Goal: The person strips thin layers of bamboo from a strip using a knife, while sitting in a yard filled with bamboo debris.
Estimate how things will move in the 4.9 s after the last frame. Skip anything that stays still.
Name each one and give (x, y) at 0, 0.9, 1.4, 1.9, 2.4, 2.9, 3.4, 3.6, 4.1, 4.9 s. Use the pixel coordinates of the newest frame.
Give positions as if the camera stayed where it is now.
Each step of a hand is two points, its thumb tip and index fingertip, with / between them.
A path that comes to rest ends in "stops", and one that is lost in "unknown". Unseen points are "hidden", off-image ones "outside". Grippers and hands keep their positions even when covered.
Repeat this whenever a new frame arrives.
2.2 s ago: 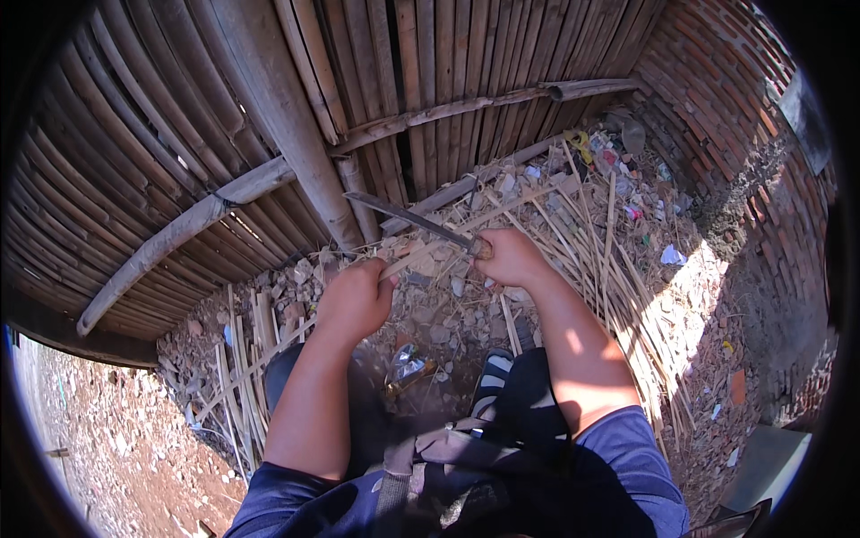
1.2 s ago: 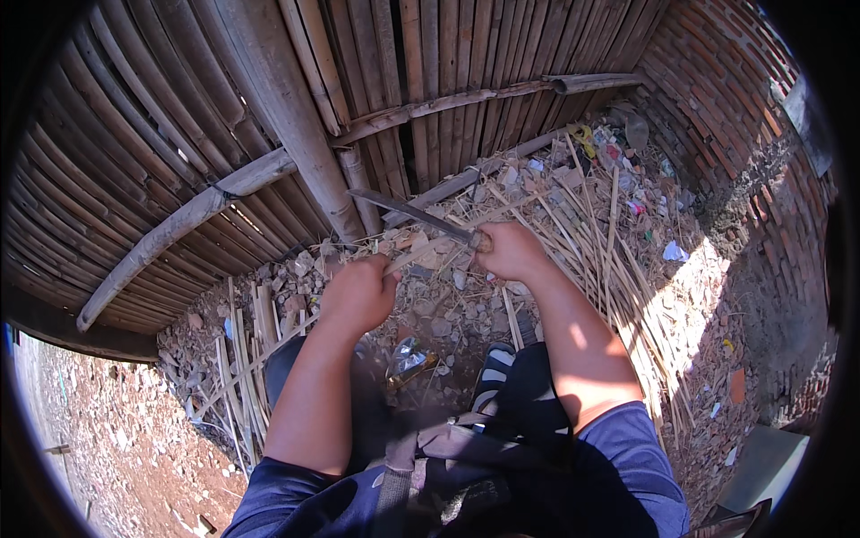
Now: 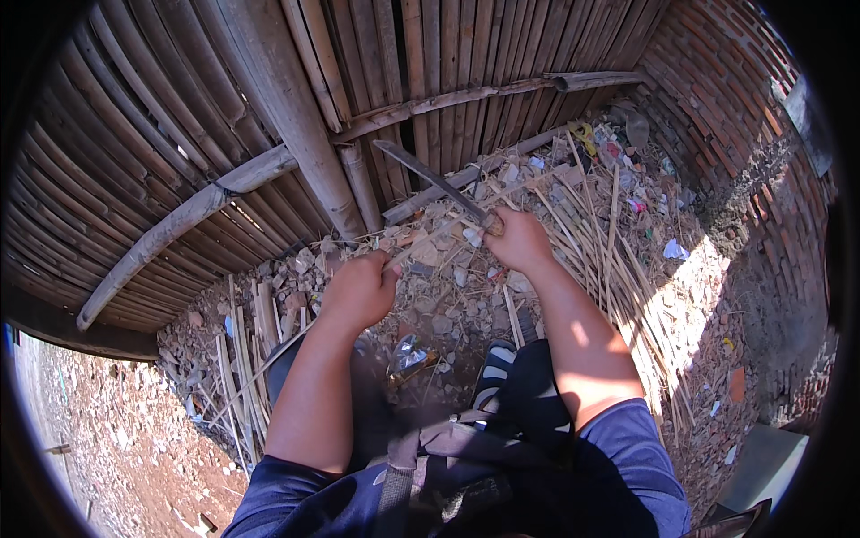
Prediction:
long knife with wooden handle: (439, 183) (422, 208) (412, 206) (394, 232) (426, 178) (423, 184) (428, 185) (415, 202) (450, 169) (450, 162)
thin bamboo strip: (399, 257) (400, 261) (399, 261) (403, 250) (394, 237) (406, 234) (405, 237) (405, 241) (409, 248) (407, 259)
left hand: (396, 268)/(385, 266) (407, 273)/(390, 268) (413, 271)/(392, 259) (403, 251)/(387, 256) (387, 249)/(374, 249) (392, 249)/(382, 246) (394, 251)/(384, 248) (396, 254)/(385, 249) (400, 259)/(388, 253) (404, 268)/(392, 264)
right hand: (484, 235)/(496, 223) (472, 251)/(477, 233) (464, 251)/(469, 233) (458, 264)/(457, 244) (487, 237)/(491, 215) (484, 239)/(488, 216) (485, 239)/(489, 219) (479, 246)/(484, 226) (491, 230)/(500, 209) (484, 227)/(498, 210)

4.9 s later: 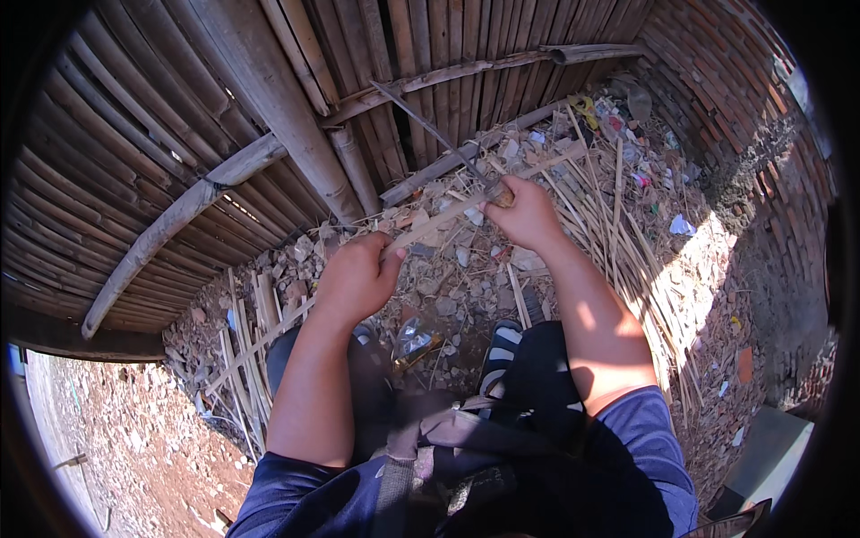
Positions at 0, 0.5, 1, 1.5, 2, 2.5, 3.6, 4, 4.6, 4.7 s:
long knife with wooden handle: (443, 140) (430, 156) (410, 187) (409, 182) (409, 183) (407, 184) (402, 201) (399, 210) (394, 220) (394, 226)
thin bamboo strip: (403, 242) (402, 247) (401, 251) (402, 250) (406, 247) (401, 255) (406, 261) (404, 266) (403, 273) (404, 273)
left hand: (400, 252)/(388, 248) (403, 259)/(389, 251) (406, 264)/(389, 253) (407, 265)/(392, 254) (398, 257)/(386, 253) (398, 263)/(385, 264) (404, 269)/(391, 267) (405, 274)/(393, 269) (411, 283)/(395, 271) (412, 284)/(396, 271)
right hand: (482, 206)/(497, 187) (476, 215)/(485, 199) (465, 230)/(474, 212) (463, 229)/(472, 212) (464, 229)/(471, 208) (464, 230)/(470, 209) (458, 240)/(468, 221) (456, 246)/(461, 223) (454, 252)/(460, 230) (455, 255)/(459, 233)

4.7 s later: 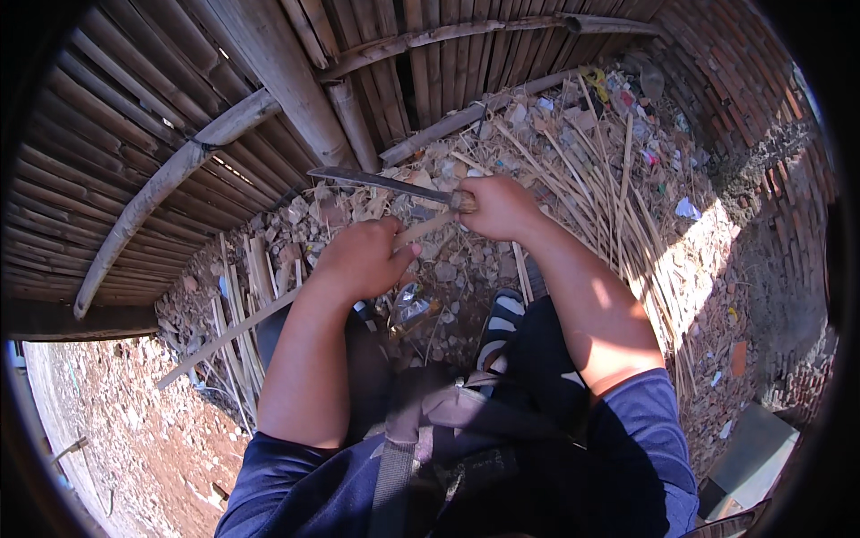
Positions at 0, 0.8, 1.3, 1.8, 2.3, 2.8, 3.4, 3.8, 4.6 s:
long knife with wooden handle: (395, 186) (395, 194) (394, 199) (394, 203) (397, 208) (395, 209) (388, 182) (385, 184) (465, 81)
thin bamboo strip: (404, 237) (287, 298) (285, 299) (283, 300) (282, 298) (335, 263) (404, 220) (366, 195) (260, 128)
right hand: (459, 219)/(465, 196) (460, 225)/(463, 207) (458, 229)/(460, 209) (460, 232)/(457, 212) (461, 234)/(460, 217) (460, 235)/(459, 217) (464, 214)/(471, 191) (465, 220)/(465, 195) (496, 165)/(508, 154)

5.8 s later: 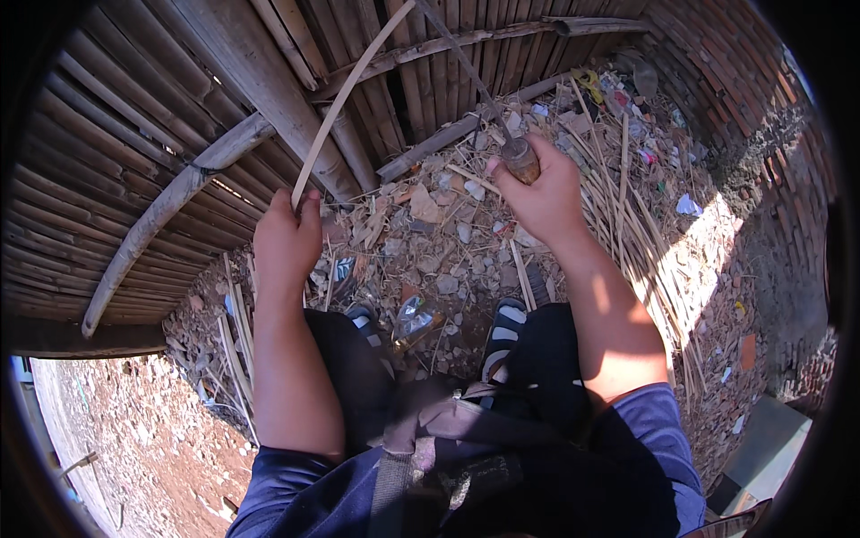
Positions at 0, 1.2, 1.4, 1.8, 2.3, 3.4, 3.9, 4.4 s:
long knife with wooden handle: (477, 81) (378, 178) (429, 119) (444, 110) (459, 106) (409, 137) (407, 156) (404, 153)
thin bamboo strip: (308, 167) (383, 221) (379, 220) stops
left hand: (314, 192)/(299, 208) (399, 238)/(369, 241) (393, 237)/(361, 242) (391, 237)/(358, 242) (386, 235)/(356, 242) (390, 235)/(356, 246) (397, 237)/(362, 241) (397, 240)/(362, 243)
right hand: (489, 168)/(505, 155) (459, 212)/(458, 187) (469, 195)/(476, 178) (472, 189)/(479, 173) (487, 182)/(494, 166) (474, 200)/(477, 180) (472, 207)/(474, 186) (469, 204)/(469, 181)

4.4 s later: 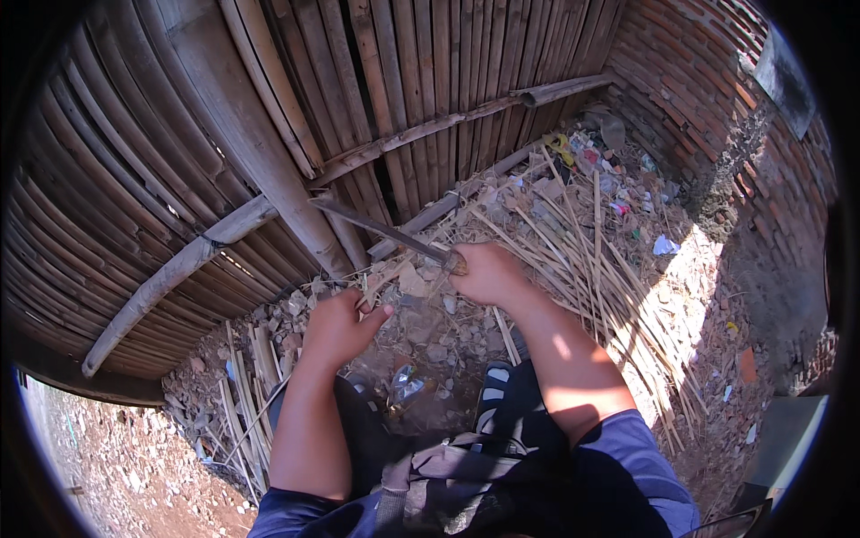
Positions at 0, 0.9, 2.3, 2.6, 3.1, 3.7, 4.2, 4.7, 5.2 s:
long knife with wooden handle: (395, 234) (423, 213) (385, 260) (395, 250) (386, 265) (411, 240) (407, 250) (403, 260) (403, 270)
thin bamboo strip: (375, 289) (383, 288) (378, 294) (377, 296) (379, 299) (379, 298) (379, 302) stops
right hand: (453, 277)/(453, 257) (462, 270)/(463, 253) (453, 283)/(457, 266) (459, 281)/(460, 262) (451, 288)/(457, 270) (465, 274)/(471, 256) unknown

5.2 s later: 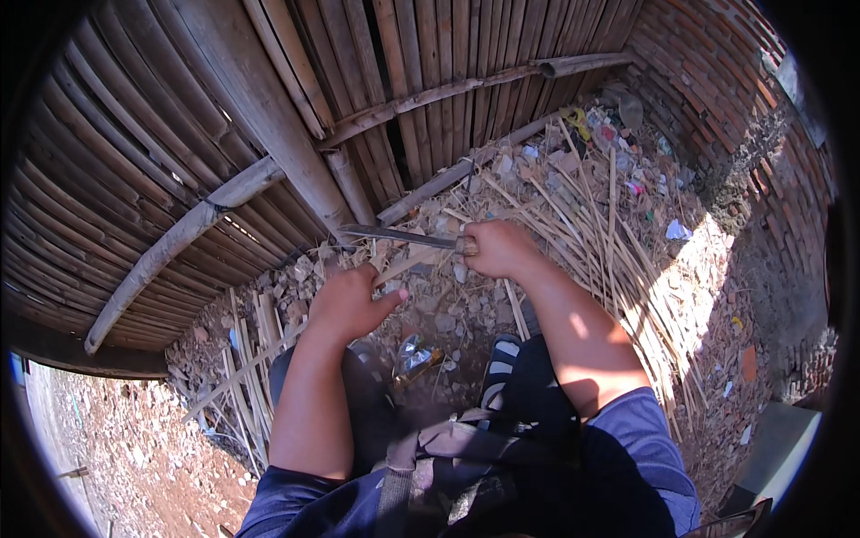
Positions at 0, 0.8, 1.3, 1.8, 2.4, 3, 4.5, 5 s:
long knife with wooden handle: (411, 237) (409, 249) (409, 248) (411, 246) (424, 196) (401, 208) (443, 165) (432, 170)
thin bamboo strip: (386, 276) (388, 280) (390, 281) (391, 282) (394, 258) (397, 251) stops
left hand: (404, 296)/(371, 288) (406, 302)/(374, 290) (410, 305)/(379, 288) (408, 302)/(381, 288) (386, 268)/(372, 275) stops
right hand: (468, 261)/(470, 242) (464, 273)/(464, 252) (464, 272)/(464, 247) (467, 271)/(465, 247) (476, 245)/(482, 230) (467, 249)/(470, 229) (478, 229)/(488, 216) (473, 234)/(477, 215)

